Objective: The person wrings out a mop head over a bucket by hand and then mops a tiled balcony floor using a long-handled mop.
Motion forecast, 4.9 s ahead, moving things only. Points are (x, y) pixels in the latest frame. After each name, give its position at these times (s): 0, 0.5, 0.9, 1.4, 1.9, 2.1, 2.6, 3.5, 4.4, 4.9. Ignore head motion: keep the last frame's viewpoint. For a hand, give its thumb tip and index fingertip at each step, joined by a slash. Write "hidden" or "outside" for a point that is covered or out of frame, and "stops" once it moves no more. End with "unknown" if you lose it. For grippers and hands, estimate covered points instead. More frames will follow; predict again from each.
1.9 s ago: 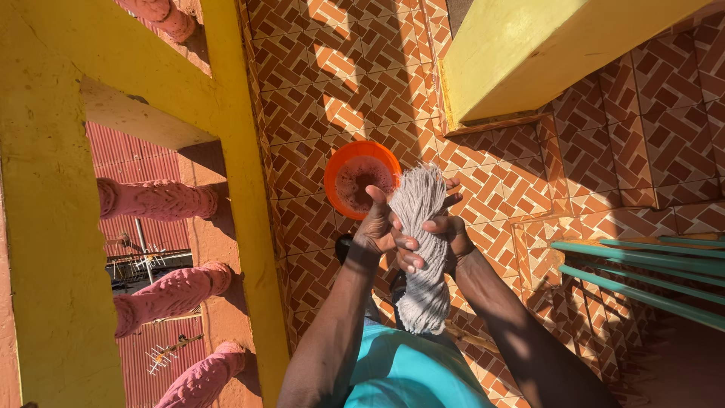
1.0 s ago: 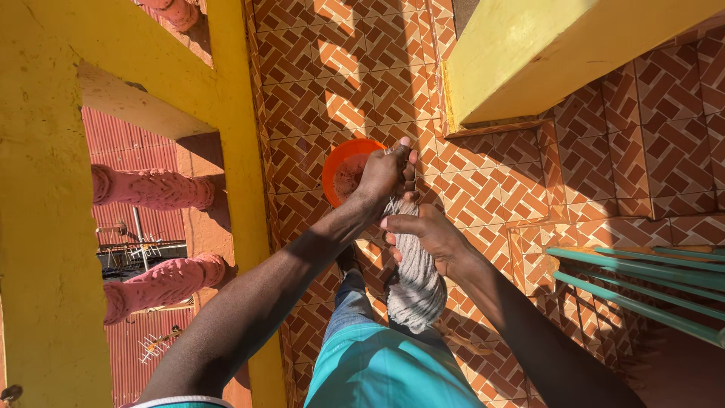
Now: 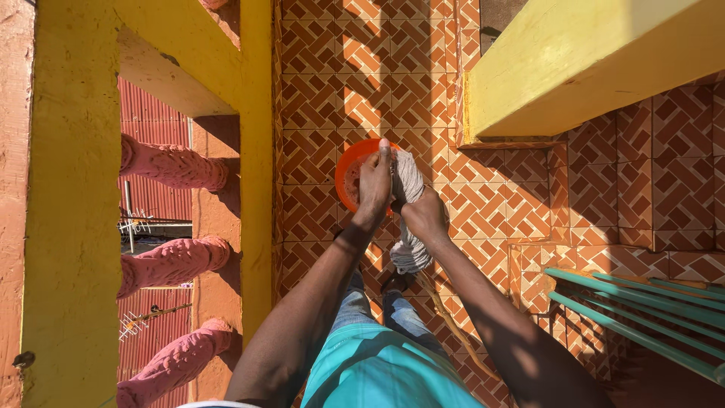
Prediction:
string mop with wooden handle: (409, 215) (466, 176) (483, 180) (442, 181) (449, 177) (445, 172) (454, 183) (434, 174) (437, 171) (426, 182)
left hand: (384, 142)/(396, 162) (468, 206)/(414, 167) (472, 195)/(453, 161) (453, 210)/(445, 183) (460, 216)/(459, 195) (453, 209)/(448, 189) (457, 216)/(438, 165) (461, 192)/(430, 173) (448, 169)/(431, 156) (440, 185)/(433, 173)
right hand: (398, 206)/(403, 200) (494, 142)/(493, 147) (508, 148)/(518, 141) (437, 145)/(436, 146) (445, 147)/(433, 136) (448, 148)/(427, 145) (474, 146)/(470, 154) (460, 158)/(456, 161) (457, 145)/(447, 154) (424, 160)/(416, 159)

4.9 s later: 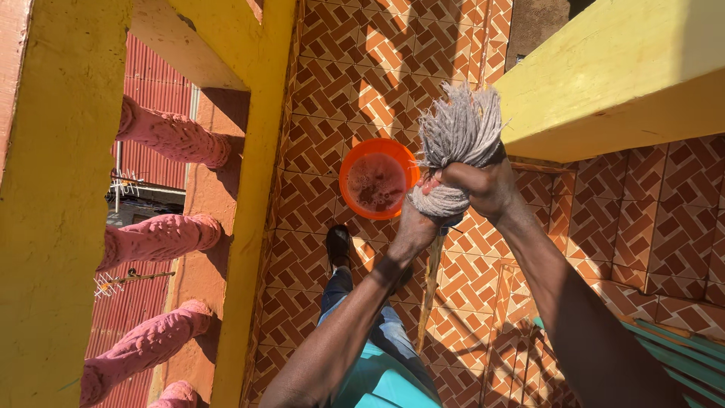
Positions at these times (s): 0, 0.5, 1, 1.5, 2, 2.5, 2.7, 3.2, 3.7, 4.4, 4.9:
string mop with wooden handle: (444, 195) (443, 186) (445, 189) (441, 207) (456, 227) (471, 255) (481, 248) (451, 248) (414, 244) (436, 188) (470, 183)
left hand: (456, 199)/(451, 186) (452, 210)/(446, 192) (450, 214)/(445, 201) (438, 223)/(431, 205) (445, 262)/(436, 215) (426, 156)/(504, 152) (455, 144)/(495, 155) (458, 119)/(487, 142) (419, 156)/(429, 172) (406, 158)/(421, 167) (478, 255)/(481, 253)
right hand: (449, 173)/(441, 171) (446, 159)/(437, 168) (445, 164)/(441, 176) (447, 176)/(437, 183) (477, 201)/(462, 194) (507, 251)/(460, 221) (519, 244)/(469, 221) (469, 223)/(440, 219) (406, 229)/(416, 223) (426, 206)/(455, 188) (496, 127)/(530, 129)

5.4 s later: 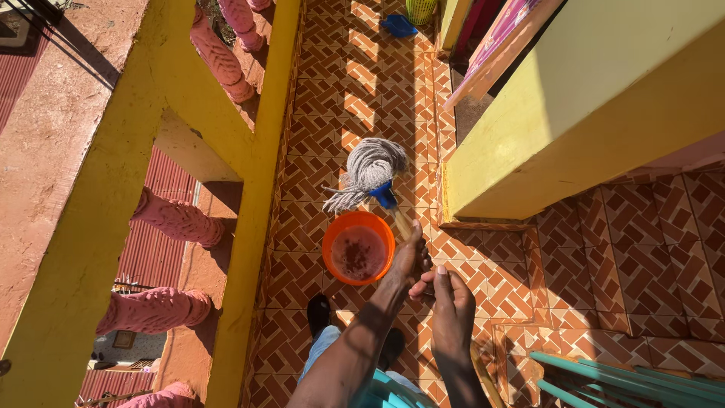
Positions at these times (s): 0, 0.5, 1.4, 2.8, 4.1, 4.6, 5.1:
string mop with wooden handle: (383, 193) (345, 230) (312, 141) (308, 151) (293, 175) (286, 182) (294, 137)
left hand: (418, 224)/(421, 242) (373, 214)/(375, 223) (333, 148)/(359, 165) (340, 164)/(352, 161) (329, 184)/(347, 185) (340, 189)/(343, 187) (338, 154)/(341, 148)
right hand: (445, 270)/(425, 280) (402, 255)/(403, 256) (372, 128)/(359, 159) (361, 109)/(362, 145) (349, 115)/(358, 160) (384, 114)/(389, 164) (470, 158)/(443, 183)

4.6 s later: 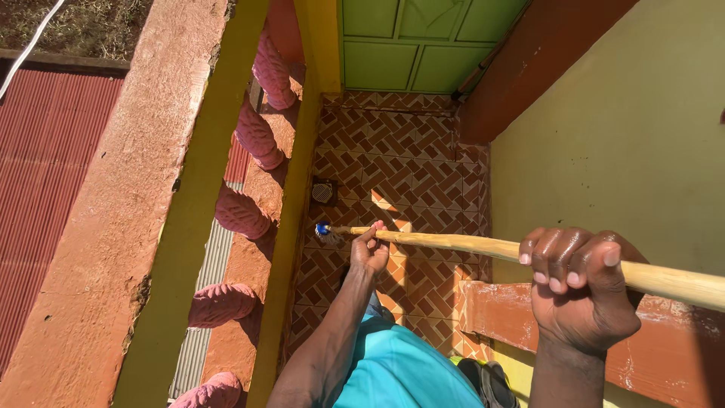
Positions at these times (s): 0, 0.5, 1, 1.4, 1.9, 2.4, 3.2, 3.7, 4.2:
string mop with wooden handle: (346, 230) (367, 182) (355, 191) (358, 208) (451, 214) (390, 205) (450, 195) (500, 189) (474, 156)
left hand: (374, 226)/(376, 223) (379, 189)/(380, 181) (391, 215)/(374, 198) (391, 214)/(385, 218) (476, 237)/(469, 240) (467, 240)/(478, 232) (472, 233)/(482, 222) (507, 225)/(514, 221) (490, 195)/(499, 188)
right hand: (614, 254)/(576, 295) outside/(661, 343) (479, 261)/(463, 278) (501, 240)/(506, 271) (562, 257)/(563, 292) (680, 288)/(648, 315) (603, 249)/(595, 271) (642, 236)/(643, 253) (663, 241)/(651, 269)

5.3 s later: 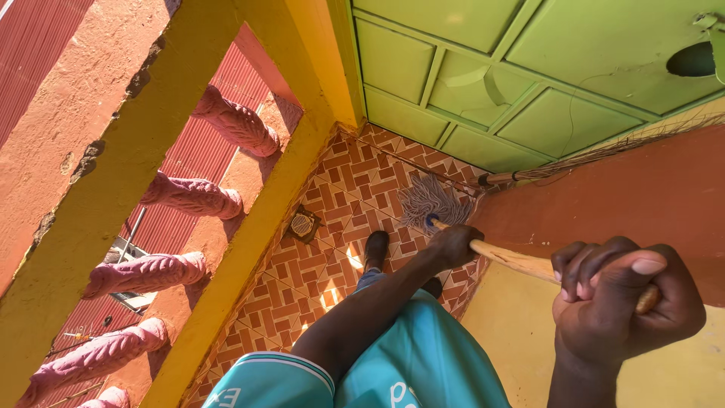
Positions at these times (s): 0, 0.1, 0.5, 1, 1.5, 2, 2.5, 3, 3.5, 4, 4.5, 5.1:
string mop with wooden handle: (437, 223) (424, 216) (346, 204) (354, 199) (418, 214) (387, 201) (435, 208) (382, 179) (452, 180) (464, 223) (524, 172) (414, 190)
left hand: (475, 255)/(475, 248) (465, 242)/(466, 238) (409, 230)/(408, 223) (411, 215)/(405, 218) (487, 232)/(477, 235) (457, 234)/(458, 228) (494, 243)/(499, 239) (437, 211)/(434, 209) (502, 225)/(502, 219) (518, 259)/(516, 255) (543, 220)/(541, 217) (476, 218)/(476, 212)
right hand: (649, 257)/(606, 295) (659, 257)/(609, 296) (556, 235)/(534, 267) (460, 247)/(464, 278) (615, 249)/(612, 317) (677, 262)/(645, 307) outside/(703, 339) (554, 253)/(546, 287) (674, 254)/(652, 309) outside (697, 209)/(673, 263) (674, 231)/(641, 272)

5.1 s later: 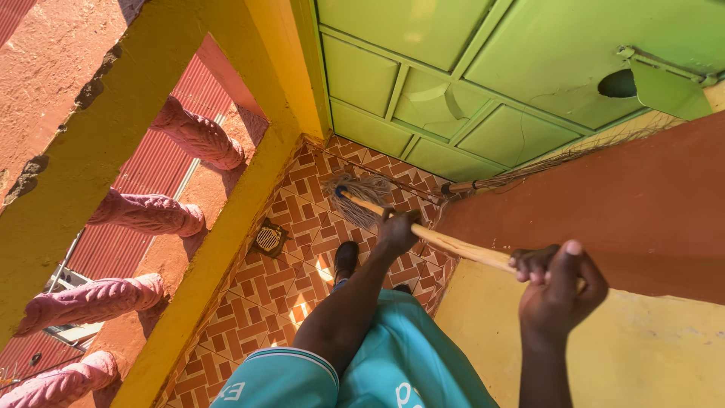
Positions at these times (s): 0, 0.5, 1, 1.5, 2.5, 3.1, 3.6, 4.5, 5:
string mop with wooden handle: (360, 202) (280, 242) (285, 213) (212, 286) (247, 219) (231, 270) (273, 242) (264, 248) (267, 283)
left hand: (419, 231)/(419, 225) (373, 247)/(369, 238) (383, 226)/(382, 214) (315, 281)/(316, 271) (334, 238)/(338, 230) (337, 264)/(335, 256) (361, 248)/(363, 243) (345, 245)/(345, 241) (362, 276)/(362, 266)
right hand: (575, 245)/(551, 280) (483, 220)/(483, 267) (436, 255)/(435, 314) (375, 248)/(374, 286) (377, 251)/(384, 299) (371, 239)/(376, 292) (358, 247)/(372, 312) (352, 249)/(363, 300) (418, 223)/(424, 275)

